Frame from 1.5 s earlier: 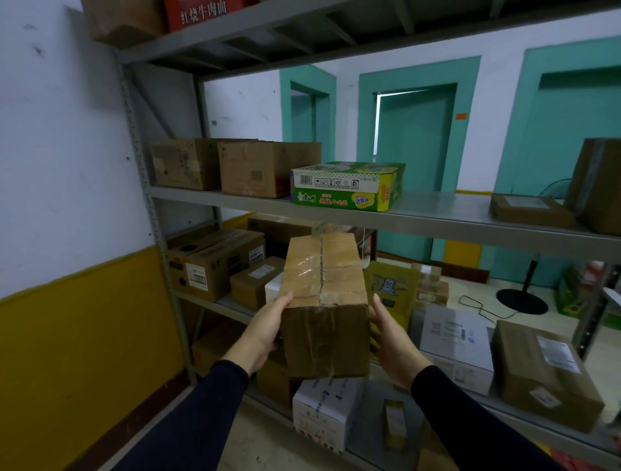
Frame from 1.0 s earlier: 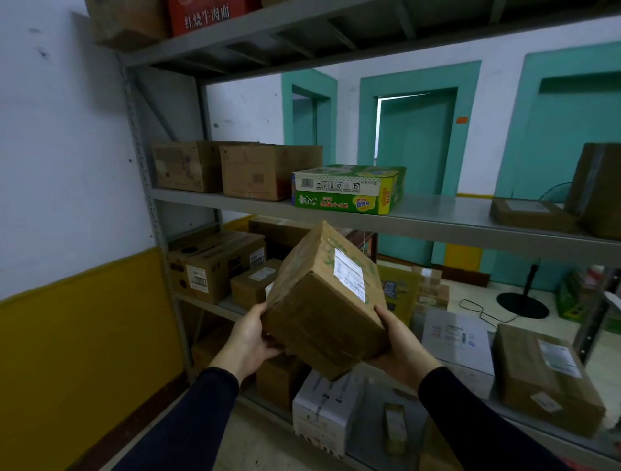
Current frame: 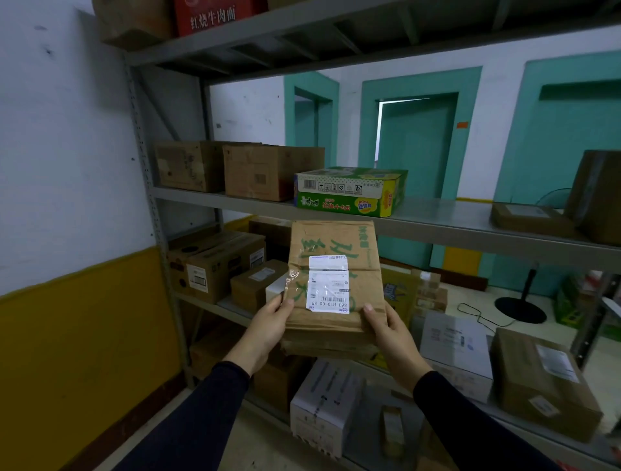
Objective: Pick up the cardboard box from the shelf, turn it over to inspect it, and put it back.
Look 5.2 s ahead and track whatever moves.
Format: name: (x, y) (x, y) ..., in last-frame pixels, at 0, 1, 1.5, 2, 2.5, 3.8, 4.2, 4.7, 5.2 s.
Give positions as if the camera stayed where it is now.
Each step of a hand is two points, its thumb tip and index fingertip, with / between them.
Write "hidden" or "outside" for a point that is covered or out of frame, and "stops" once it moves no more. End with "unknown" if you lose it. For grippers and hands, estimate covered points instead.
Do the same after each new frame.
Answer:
taped brown cardboard box with green lettering: (334, 286) (331, 304) (336, 289) (330, 272) (331, 270) (321, 296) (339, 307) (360, 305) (363, 305)
left hand: (293, 295)/(299, 288) (300, 287)/(305, 296) (292, 292)/(295, 305) (295, 285)/(295, 279) (297, 288)/(297, 278) (261, 274)/(296, 286) (288, 275)/(309, 287) (315, 275)/(334, 293) (324, 266)/(341, 288)
right hand: (364, 304)/(365, 297) (357, 287)/(356, 291) (393, 294)/(381, 298) (375, 285)/(358, 288) (372, 297)/(366, 292) (382, 308)/(368, 312) (395, 262)/(396, 253) (405, 270)/(389, 280) (407, 277)/(393, 286)

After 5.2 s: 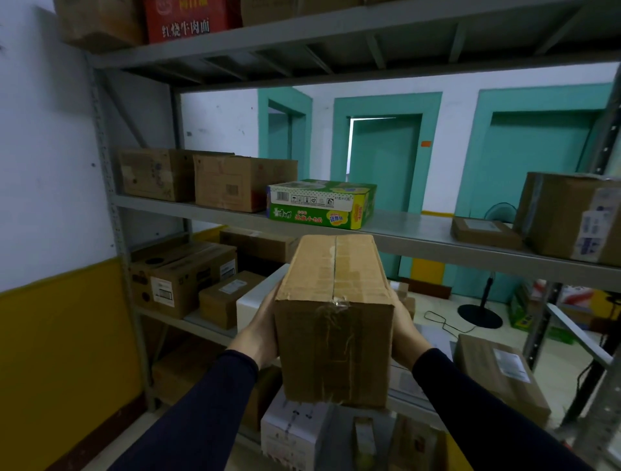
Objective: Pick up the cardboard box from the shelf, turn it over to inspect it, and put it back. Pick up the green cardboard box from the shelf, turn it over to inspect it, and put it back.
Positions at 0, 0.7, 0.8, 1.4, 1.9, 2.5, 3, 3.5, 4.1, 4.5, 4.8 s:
taped brown cardboard box with green lettering: (335, 317) (401, 277) (419, 263) (438, 204) (423, 202) stops
green instant noodle carton: (321, 203) (321, 203) (321, 203) (321, 203) (321, 203) (321, 203) (321, 203) (315, 199) (310, 190) (293, 167) (228, 182)
left hand: (296, 279)/(313, 300) (356, 224)/(389, 242) (376, 213)/(406, 230) (404, 158)/(429, 177) (396, 162)/(418, 175) (389, 152)/(393, 165) (329, 154)/(331, 163) (271, 173)/(276, 181) (266, 173)/(278, 177) (219, 166)/(232, 167) (127, 181)/(149, 180)
right hand: (376, 289)/(363, 297) (454, 242)/(443, 260) (478, 226)/(459, 250) (491, 177)/(454, 187) (466, 175)/(441, 186) (478, 166)/(470, 173) (390, 177)/(389, 180) (362, 183)/(357, 193) (364, 183)/(349, 187) (367, 172)/(358, 177) (319, 184)/(303, 187)

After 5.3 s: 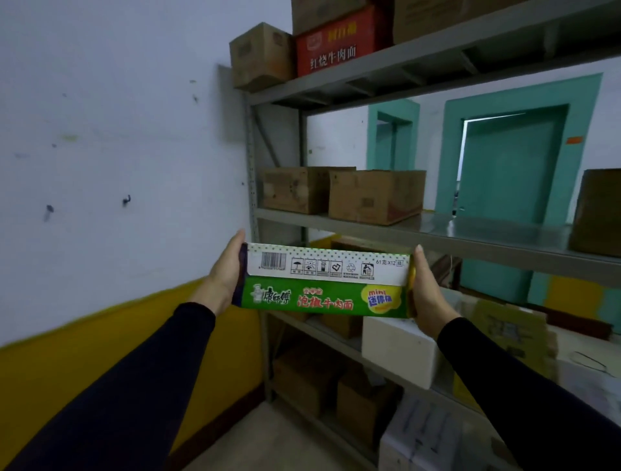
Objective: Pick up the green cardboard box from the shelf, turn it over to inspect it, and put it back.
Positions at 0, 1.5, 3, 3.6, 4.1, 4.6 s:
green instant noodle carton: (325, 280) (360, 301) (348, 304) (354, 289) (348, 263) (348, 260)
left hand: (241, 230)/(273, 255) (293, 255)/(305, 277) (279, 235)/(306, 253) (284, 289)/(279, 263) (276, 286)/(279, 270) (261, 262)/(277, 269)
right hand: (416, 247)/(380, 262) (461, 288)/(424, 299) (452, 306)/(429, 318) (456, 283)/(432, 291) (431, 303)/(426, 291) (435, 314)/(431, 297)

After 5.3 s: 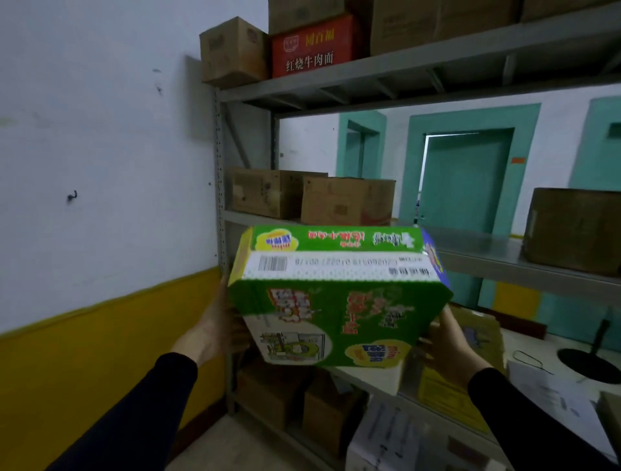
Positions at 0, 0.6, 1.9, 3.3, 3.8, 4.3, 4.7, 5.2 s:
green instant noodle carton: (337, 294) (342, 311) (319, 314) (326, 312) (320, 313) (327, 338) (335, 346) (343, 295)
left hand: (233, 277)/(256, 302) (249, 297)/(264, 303) (230, 280)/(261, 300) (246, 286)/(244, 296) (259, 304)/(249, 288) (256, 315)/(249, 303) (307, 312)/(305, 314) (330, 312)/(326, 295)
right hand: (430, 296)/(400, 319) (432, 299)/(400, 320) (408, 290)/(387, 303) (425, 306)/(400, 309) (411, 324)/(399, 318) (408, 322)/(392, 343) (372, 316)/(367, 330) (355, 319)/(360, 295)

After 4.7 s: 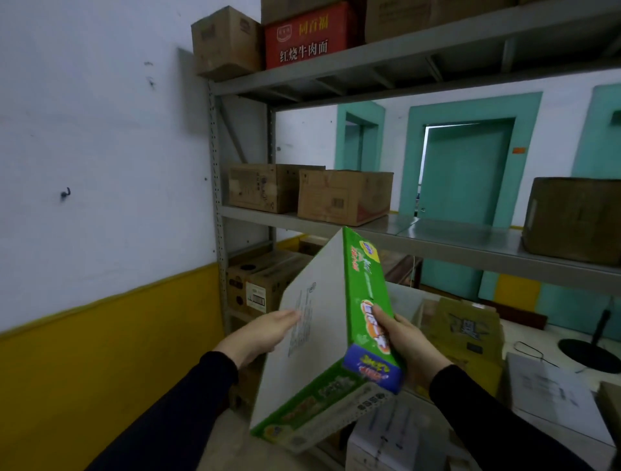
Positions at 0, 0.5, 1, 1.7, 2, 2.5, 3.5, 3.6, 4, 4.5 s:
green instant noodle carton: (330, 340) (337, 289) (328, 286) (322, 303) (316, 299) (313, 294) (349, 287) (352, 284) (344, 284) (343, 287)
left hand: (301, 306)/(300, 308) (323, 307)/(320, 289) (311, 309)/(306, 282) (258, 309)/(251, 314) (239, 311)/(252, 328) (254, 289)/(250, 285) (292, 292)/(291, 269) (287, 290)/(290, 275) (283, 299)/(290, 287) (299, 289)/(305, 277)
right hand: (367, 310)/(362, 324) (350, 313)/(354, 289) (340, 324)/(348, 293) (388, 294)/(369, 303) (398, 294)/(375, 305) (392, 298)/(384, 304) (341, 300)/(341, 298) (341, 301)/(345, 295) (347, 299)/(349, 290) (358, 294)/(352, 288)

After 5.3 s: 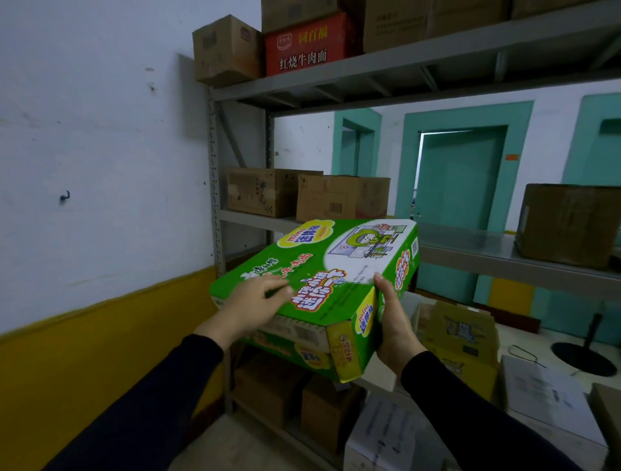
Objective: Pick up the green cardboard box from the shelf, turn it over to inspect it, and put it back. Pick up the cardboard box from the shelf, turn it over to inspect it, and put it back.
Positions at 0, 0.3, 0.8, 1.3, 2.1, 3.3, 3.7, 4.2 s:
green instant noodle carton: (323, 288) (324, 278) (390, 249) (435, 239) (438, 230) (444, 230) (453, 229) (453, 229)
left hand: (292, 289)/(290, 280) (241, 263)/(238, 272) (294, 238)/(303, 248) (356, 215)/(360, 227) (382, 190)/(387, 211) (387, 196)/(392, 211) (341, 184)/(338, 189) (296, 171)/(301, 179)
right hand: (369, 276)/(356, 282) (400, 264)/(373, 271) (479, 243)/(451, 248) (534, 252)/(502, 253) (508, 206)/(505, 216) (488, 203)/(497, 214) (410, 186)/(420, 181) (368, 172)/(378, 181)

